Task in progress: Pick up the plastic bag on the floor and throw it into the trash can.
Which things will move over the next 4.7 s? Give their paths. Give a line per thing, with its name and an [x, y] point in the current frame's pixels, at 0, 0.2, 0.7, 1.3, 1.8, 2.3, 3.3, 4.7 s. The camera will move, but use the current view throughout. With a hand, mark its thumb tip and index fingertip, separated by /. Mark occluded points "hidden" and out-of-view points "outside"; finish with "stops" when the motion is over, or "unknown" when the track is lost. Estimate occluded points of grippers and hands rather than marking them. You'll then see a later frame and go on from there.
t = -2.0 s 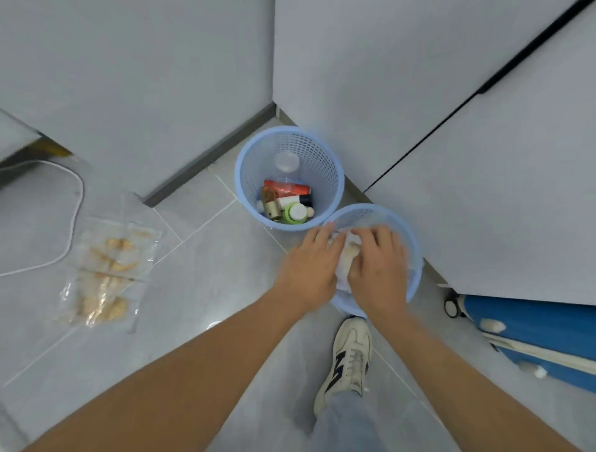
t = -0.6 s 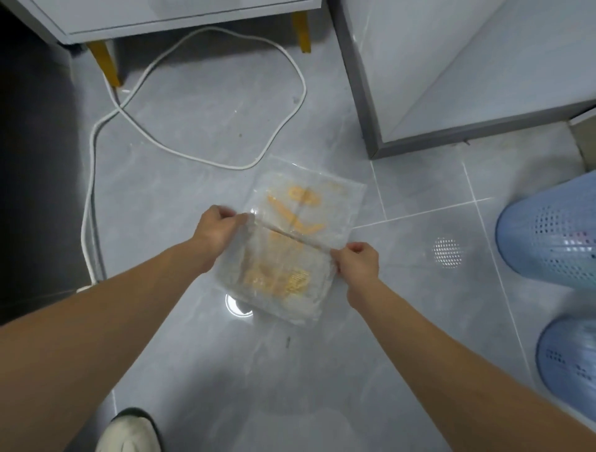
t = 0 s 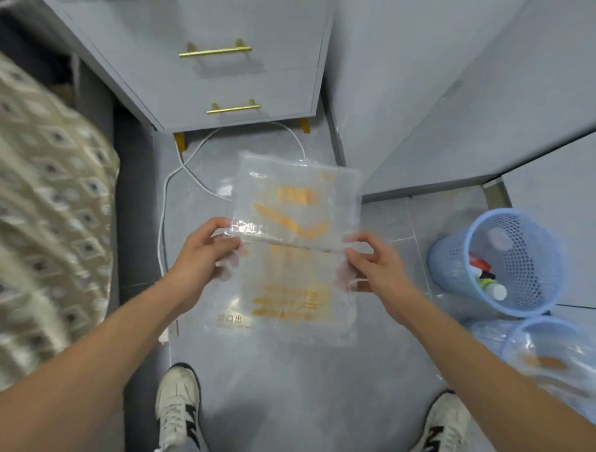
clear plastic bag with orange print: [291, 247] [291, 227] [221, 315] [265, 250] [270, 316] [428, 311] [578, 380] hidden
left hand: [237, 239]/[237, 229] [206, 227]/[216, 210] [153, 200]/[149, 138] [197, 247]/[214, 232] [171, 238]/[225, 247] [371, 294]/[383, 267] [549, 397]/[568, 376] outside
right hand: [348, 251]/[343, 243] [373, 237]/[358, 216] [352, 298]/[331, 228] [329, 236]/[322, 204] [386, 240]/[335, 251] [452, 296]/[450, 257] [561, 408]/[573, 388] outside

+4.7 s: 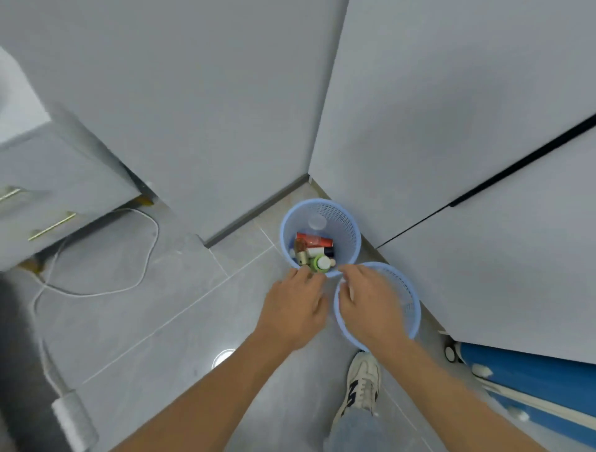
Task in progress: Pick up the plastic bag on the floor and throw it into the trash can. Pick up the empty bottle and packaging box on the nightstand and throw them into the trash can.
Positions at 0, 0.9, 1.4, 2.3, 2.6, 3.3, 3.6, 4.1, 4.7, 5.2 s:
clear bottle with white cap: outside outside outside outside outside [303, 228] [298, 238] [306, 215] stops
water bottle with green cap and label: outside outside outside outside [1, 202] [334, 232] [330, 239] hidden hidden hidden

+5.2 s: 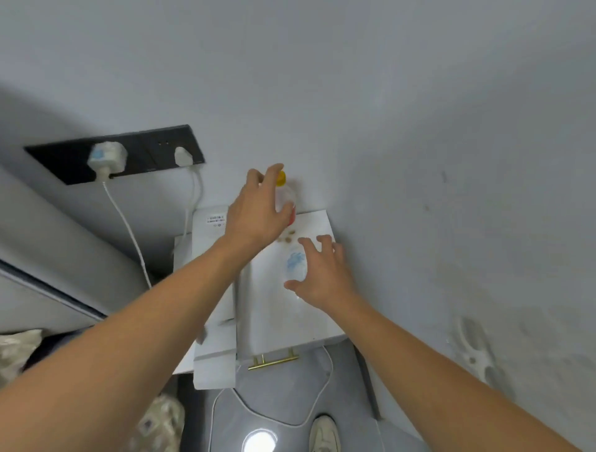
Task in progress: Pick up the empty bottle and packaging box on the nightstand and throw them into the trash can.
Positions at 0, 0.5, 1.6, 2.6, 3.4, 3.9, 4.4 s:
bottle with yellow cap and red label: [286, 205] [284, 216] outside outside stops
clear plastic cup with blue print: [298, 262] [298, 267] outside outside outside stops
long white box with power strip picture: [219, 340] [219, 340] [219, 340] [219, 340] [219, 340] [219, 340] [214, 362]
left hand: [290, 200]/[280, 166] [281, 192]/[279, 184] outside outside outside [170, 438]/[149, 389] [184, 367]/[191, 338]
right hand: [284, 281]/[301, 238] [290, 290]/[298, 250] outside outside outside [228, 424]/[242, 367] [178, 318]/[210, 274]

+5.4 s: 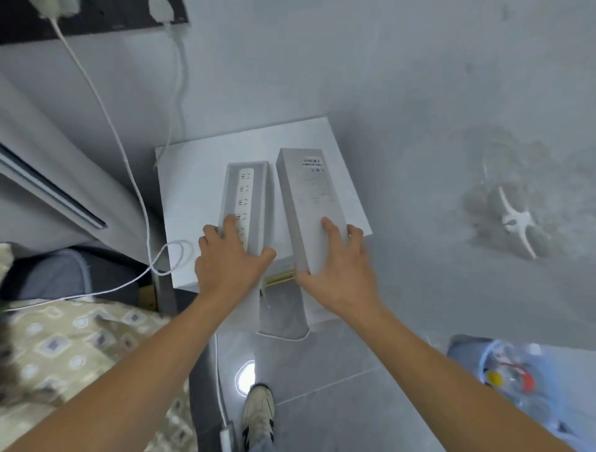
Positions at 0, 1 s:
long white box with small label: [314, 219] outside
long white box with power strip picture: [242, 228] outside
left hand: [271, 251]/[234, 220] outside
right hand: [298, 271]/[327, 218] outside

